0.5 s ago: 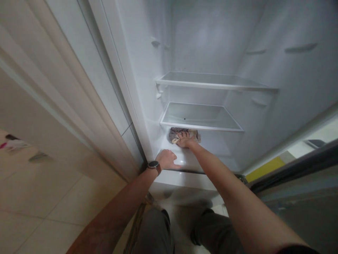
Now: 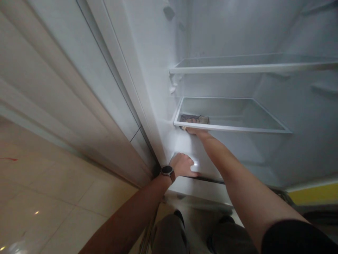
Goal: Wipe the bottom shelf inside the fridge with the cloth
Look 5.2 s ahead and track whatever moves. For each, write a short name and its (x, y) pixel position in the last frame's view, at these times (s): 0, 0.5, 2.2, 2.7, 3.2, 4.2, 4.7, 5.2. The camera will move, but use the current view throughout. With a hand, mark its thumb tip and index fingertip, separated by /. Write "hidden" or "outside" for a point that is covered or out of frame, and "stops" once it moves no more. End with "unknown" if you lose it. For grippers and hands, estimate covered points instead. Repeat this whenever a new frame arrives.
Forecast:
brown patterned cloth: (194, 122) (193, 133) (232, 136) (232, 133) (232, 130) (243, 154) (241, 150) (239, 141)
right hand: (185, 125)/(188, 121) (181, 142)/(184, 133) (221, 140)/(225, 132) unknown

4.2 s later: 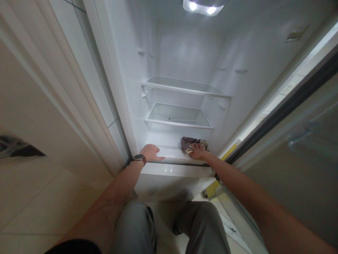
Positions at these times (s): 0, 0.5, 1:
brown patterned cloth: (194, 145) (194, 143) (193, 137)
right hand: (185, 153)/(186, 144) (186, 149)/(188, 143) (188, 138)/(191, 136)

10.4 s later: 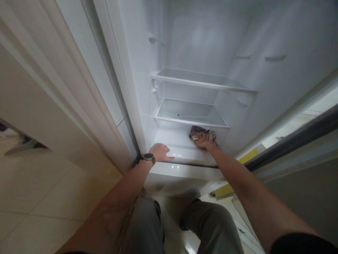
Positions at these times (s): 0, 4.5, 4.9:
brown patterned cloth: (203, 135) (200, 140) (168, 142)
left hand: (174, 158)/(165, 155) (160, 177)/(165, 154) (159, 177)/(163, 157)
right hand: (194, 138)/(198, 133) (186, 144)/(192, 137) (157, 152)/(160, 140)

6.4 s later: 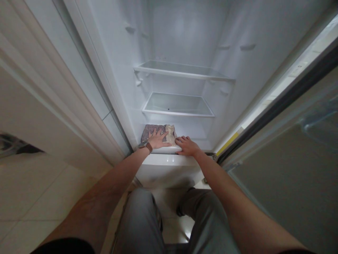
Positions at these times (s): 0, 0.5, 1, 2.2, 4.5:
brown patterned cloth: (159, 135) (159, 131) (160, 126) (161, 118) (167, 116)
left hand: (172, 145)/(168, 132) (172, 139)/(167, 128) (172, 134)/(167, 123) (172, 126)/(167, 117) (179, 123)/(174, 116)
right hand: (176, 154)/(175, 143) (177, 154)/(175, 144) (177, 154)/(171, 147) (177, 153)/(170, 151) (176, 152)/(169, 151)

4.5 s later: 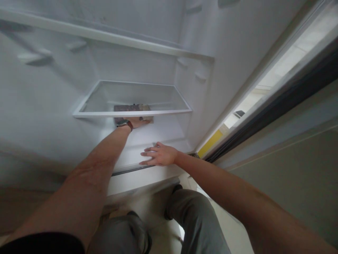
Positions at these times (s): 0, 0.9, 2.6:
brown patterned cloth: (134, 114) (144, 130) (151, 118)
left hand: (151, 121)/(144, 113) (160, 138)/(153, 124) (166, 124)/(159, 115)

